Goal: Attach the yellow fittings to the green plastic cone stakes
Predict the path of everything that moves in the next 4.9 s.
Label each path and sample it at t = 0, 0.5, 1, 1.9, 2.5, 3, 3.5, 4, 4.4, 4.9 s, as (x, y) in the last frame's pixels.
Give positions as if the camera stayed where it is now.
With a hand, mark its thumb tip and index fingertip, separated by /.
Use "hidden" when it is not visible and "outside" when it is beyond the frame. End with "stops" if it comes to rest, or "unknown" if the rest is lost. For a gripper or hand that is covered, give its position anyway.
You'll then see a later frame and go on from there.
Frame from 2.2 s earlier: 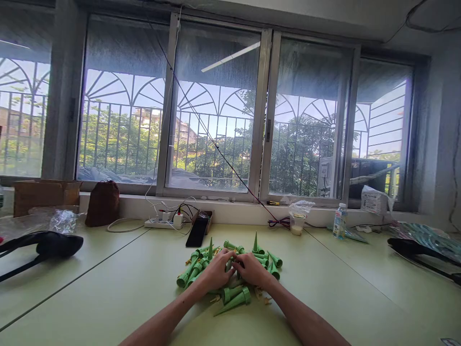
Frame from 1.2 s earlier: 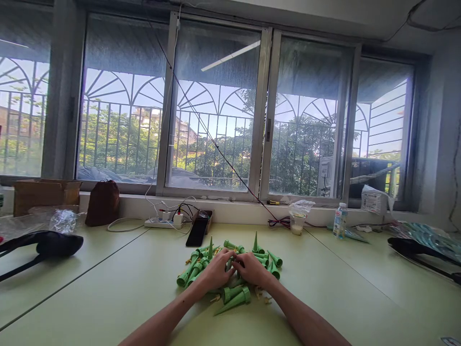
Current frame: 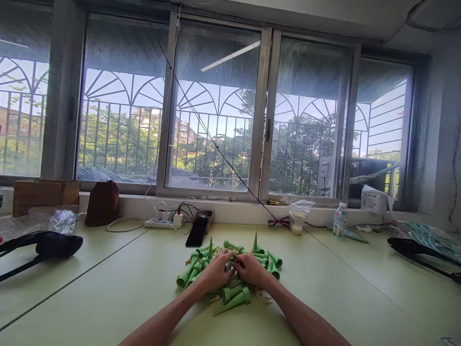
left hand: (232, 269)/(237, 263) (232, 267)/(238, 258) (233, 259)/(237, 250) (235, 257)/(238, 250) stops
right hand: (234, 264)/(234, 270) (234, 260)/(234, 269) (236, 256)/(234, 257) (237, 252)/(239, 262) (236, 250)/(237, 254) (238, 248)/(239, 258) (238, 249)/(239, 260) (237, 250)/(239, 260) stops

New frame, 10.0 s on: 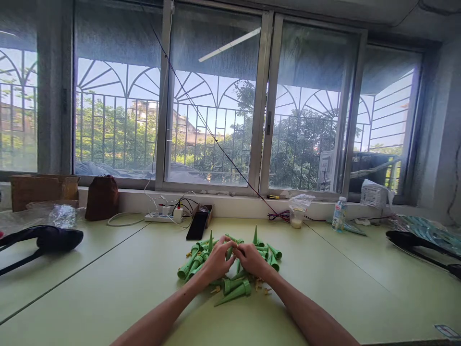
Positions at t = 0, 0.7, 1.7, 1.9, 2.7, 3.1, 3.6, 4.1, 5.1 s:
left hand: (233, 255)/(239, 248) (233, 255)/(239, 249) (233, 250)/(236, 242) (235, 250)/(237, 244) (235, 250)/(238, 244) (235, 250)/(238, 245) (235, 250)/(238, 244) (235, 249)/(237, 244) (234, 248)/(237, 239)
right hand: (235, 250)/(236, 259) (235, 250)/(235, 259) (237, 245)/(237, 255) (236, 247)/(237, 253) (236, 247)/(238, 254) (237, 246)/(239, 256) (235, 245)/(237, 255) (237, 247)/(236, 253) (237, 244)/(237, 249)

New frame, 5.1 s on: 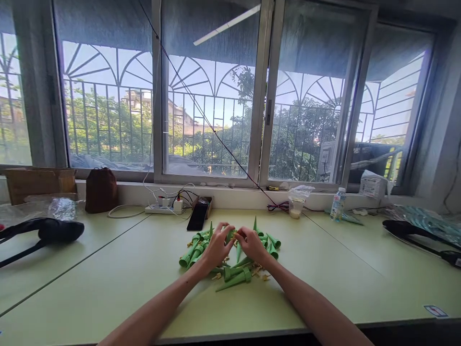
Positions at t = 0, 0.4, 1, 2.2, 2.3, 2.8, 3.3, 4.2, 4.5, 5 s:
green plastic cone stake: (230, 235) (230, 234) (230, 235) (233, 235) (233, 235) (233, 234) (233, 231) (271, 216) (275, 219) (273, 226)
small yellow fitting: (235, 234) (236, 233) (238, 235) (239, 233) (239, 233) hidden hidden (270, 219) (272, 223) (270, 230)
left hand: (233, 238)/(236, 229) (234, 238)/(237, 230) (236, 240)/(237, 228) (238, 243)/(242, 228) (238, 243)/(242, 228) (238, 242)/(241, 228) (230, 233)/(231, 227) (230, 232)/(232, 230) (240, 247)/(242, 251) (248, 256)/(247, 262)
right hand: (236, 234)/(236, 239) (238, 233)/(238, 242) (241, 225)/(237, 226) (239, 227)/(244, 236) (239, 228)/(244, 236) (238, 227)/(238, 233) (239, 228)/(241, 230) (269, 217)/(272, 220) (270, 223)/(274, 223) (271, 232)/(271, 230)

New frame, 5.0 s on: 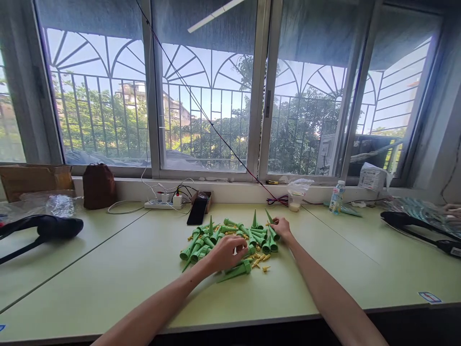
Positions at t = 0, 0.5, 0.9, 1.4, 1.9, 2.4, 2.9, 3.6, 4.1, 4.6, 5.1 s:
green plastic cone stake: (254, 221) (254, 221) (254, 221) (254, 221) (254, 218) (250, 220) (249, 218) (262, 222) (264, 219) (265, 214) (265, 214)
left hand: (248, 249)/(247, 254) (247, 248)/(245, 255) (240, 233)/(237, 243) (236, 227)/(232, 238) (239, 232)/(235, 243) (239, 231)/(238, 238) stops
right hand: (270, 225)/(270, 223) (269, 229)/(270, 226) (267, 225)/(268, 222) (259, 214)/(257, 209) (253, 220)/(250, 216) (256, 213)/(247, 209) (256, 215)/(248, 208) (269, 220)/(258, 214) (266, 217)/(259, 212) (258, 223)/(255, 220) (260, 226)/(255, 224)

